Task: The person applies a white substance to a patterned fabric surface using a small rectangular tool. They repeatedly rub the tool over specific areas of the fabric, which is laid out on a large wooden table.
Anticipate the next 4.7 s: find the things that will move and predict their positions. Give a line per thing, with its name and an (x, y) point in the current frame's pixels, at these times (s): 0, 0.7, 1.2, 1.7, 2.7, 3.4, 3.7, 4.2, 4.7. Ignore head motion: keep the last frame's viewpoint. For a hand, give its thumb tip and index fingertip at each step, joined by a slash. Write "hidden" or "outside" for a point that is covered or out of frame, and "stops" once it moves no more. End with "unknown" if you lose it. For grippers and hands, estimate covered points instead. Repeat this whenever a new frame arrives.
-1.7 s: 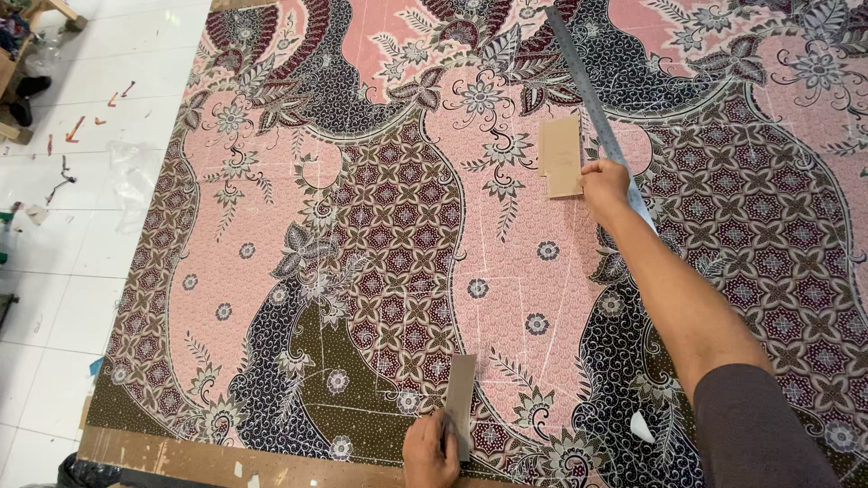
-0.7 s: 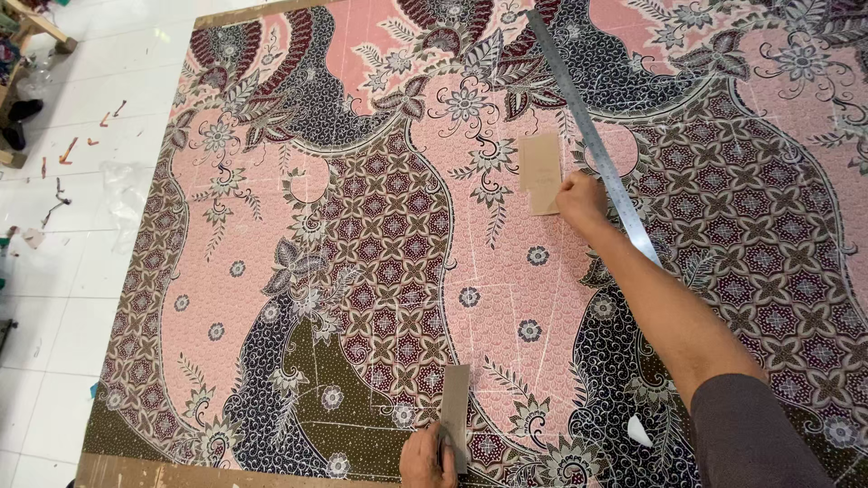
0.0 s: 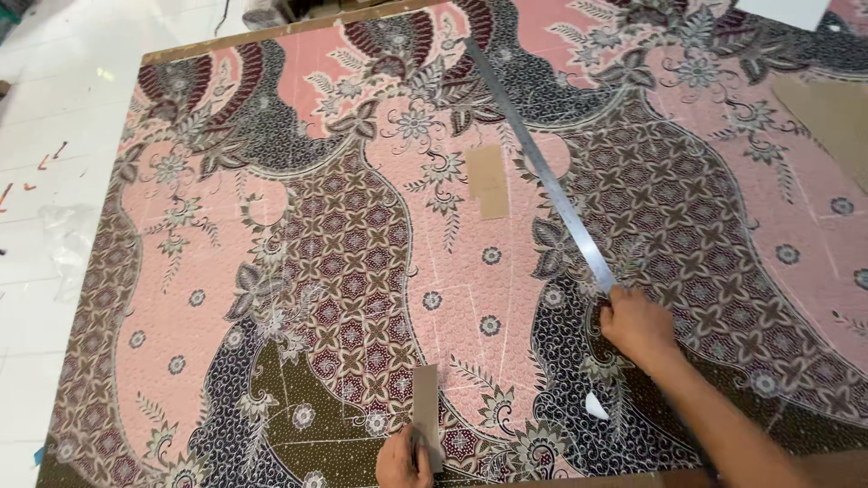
long steel ruler: (557, 197) (547, 207) (558, 204) (561, 192) (585, 215) (626, 212) (620, 211) (633, 238) (633, 238)
narrow cardboard strip: (426, 412) (410, 400) (409, 395) (409, 390) (417, 396) stops
left hand: (419, 444)/(412, 426) (426, 417)/(416, 402) unknown
right hand: (606, 307)/(618, 292) (598, 315)/(598, 284) (610, 297)/(607, 267) (608, 292)/(620, 276) (615, 292)/(623, 296) (639, 285)/(656, 288) (635, 290)/(653, 292) (617, 341)/(627, 334) (611, 434)/(619, 428)

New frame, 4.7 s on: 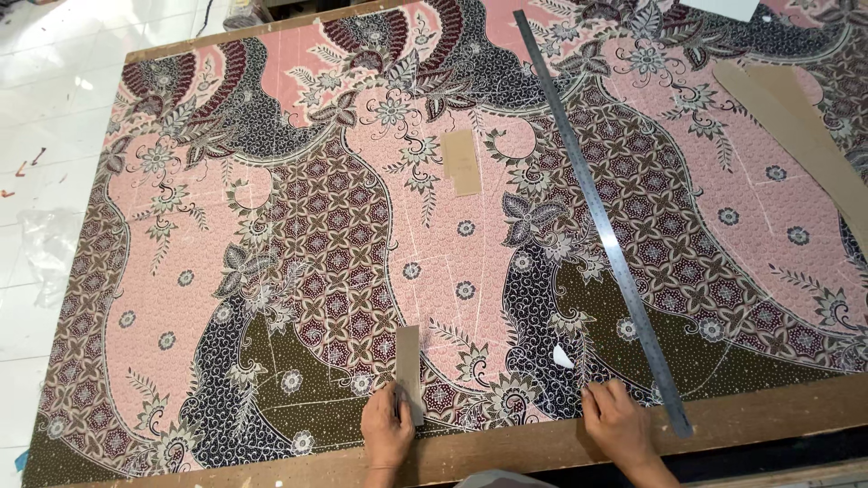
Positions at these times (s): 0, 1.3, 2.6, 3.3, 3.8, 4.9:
right hand: (583, 394)/(590, 389) (582, 421)/(587, 415) (580, 416)/(586, 416) (581, 414)/(586, 412) stops

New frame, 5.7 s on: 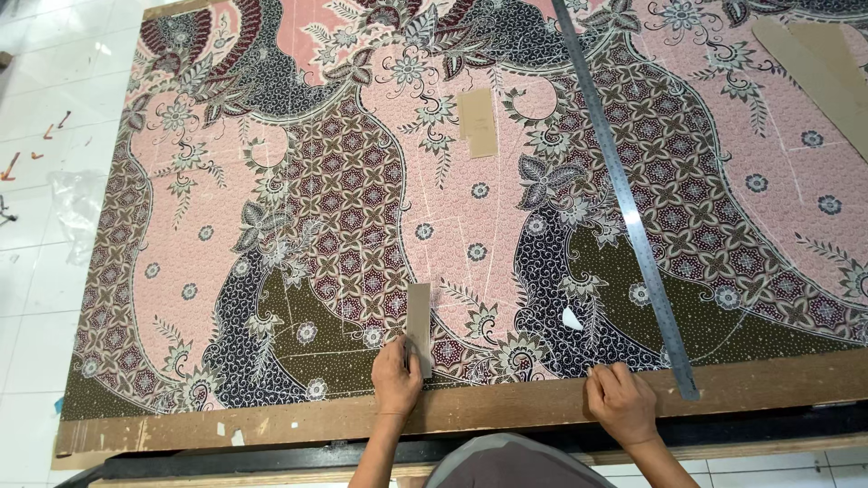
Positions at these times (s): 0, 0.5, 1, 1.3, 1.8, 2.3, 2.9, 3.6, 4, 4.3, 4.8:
right hand: (592, 374)/(596, 378) (589, 375)/(595, 374) (593, 378)/(596, 373) (604, 376)/(608, 379) (604, 380)/(611, 381) (607, 380)/(614, 382) (607, 377)/(612, 381) (606, 377)/(613, 381) (602, 377)/(607, 376) stops

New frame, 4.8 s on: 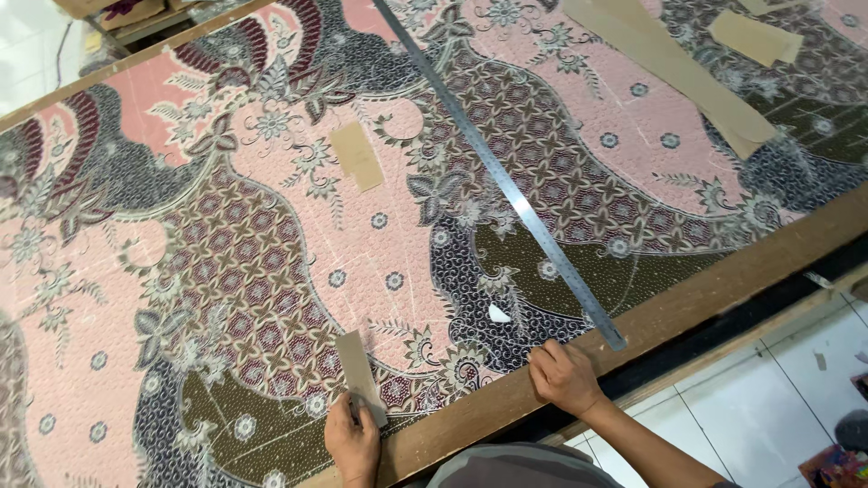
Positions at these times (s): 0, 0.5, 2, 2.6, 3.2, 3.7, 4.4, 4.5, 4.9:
notched cardboard template: (357, 156) (357, 156) (360, 157) (407, 220) (645, 275) (696, 285) (690, 199) stops
narrow cardboard strip: (359, 375) (360, 378) (356, 376) (341, 387) (342, 392) (355, 414) (383, 407) stops
left hand: (361, 403)/(350, 392) (365, 405)/(354, 393) (361, 409)/(353, 397) (352, 395)/(343, 384) (343, 415)/(328, 400) (405, 409)/(374, 396) (479, 399)/(448, 405) (479, 399)/(451, 404) (481, 406)/(452, 405)
right hand: (533, 361)/(536, 361) (539, 367)/(538, 366) (371, 187)/(389, 170) (437, 240)/(444, 241) (673, 311)/(671, 298) (723, 319)/(720, 306) (717, 227)/(709, 221) (712, 223)/(705, 216) (709, 230)/(707, 221)

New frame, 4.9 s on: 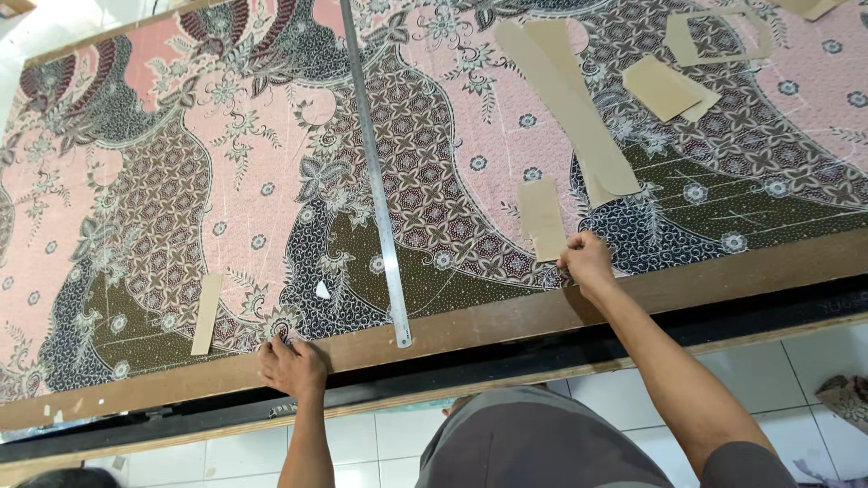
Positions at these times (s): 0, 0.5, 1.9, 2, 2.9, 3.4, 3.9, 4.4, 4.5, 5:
notched cardboard template: (541, 218) (544, 218) (544, 224) (544, 226) (538, 230) (534, 231) (531, 233) (528, 235) stops
white tailor's chalk: hidden hidden hidden hidden (596, 281) (652, 313) (628, 294) (614, 282) (602, 280) (568, 223)
left hand: (297, 343)/(277, 335) (300, 341)/(281, 336) (353, 305)/(328, 287) (404, 285)/(389, 260) (539, 253)/(526, 226) (536, 256)/(521, 229) (533, 261)/(522, 227) (530, 253)/(520, 232) (530, 254)/(518, 231) (524, 258)/(518, 231)
right hand: (564, 254)/(565, 246) (568, 253)/(569, 252) (567, 256)/(574, 256) (565, 258)/(572, 257) (602, 280)/(601, 279) (643, 294)/(642, 294) (631, 289)/(626, 281) (619, 276)/(616, 275) (607, 274)/(603, 271) (568, 225)/(565, 221)

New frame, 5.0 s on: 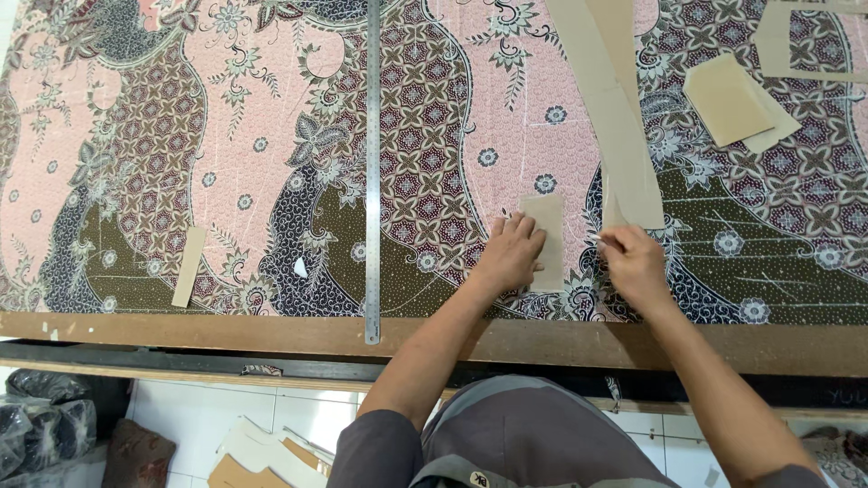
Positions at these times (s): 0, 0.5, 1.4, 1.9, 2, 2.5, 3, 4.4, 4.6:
white tailor's chalk: (602, 240) (530, 200) (538, 186) (548, 197) (550, 199) (561, 211) hidden (562, 219) (563, 274)
left hand: (540, 269)/(541, 236) (538, 271)/(545, 230) (535, 268)/(547, 226) (530, 274)/(545, 224) (530, 274)/(546, 226) (528, 276)/(545, 229) (527, 279)/(544, 232) (530, 290)/(544, 241) (529, 290)/(547, 240)
right hand: (601, 243)/(599, 236) (535, 200)/(536, 196) (544, 206)/(547, 203) (562, 201)/(560, 202) (579, 200)/(574, 200) (562, 210)/(563, 208) (560, 238)/(564, 241) (565, 219)/(565, 217) (567, 277)/(566, 273)

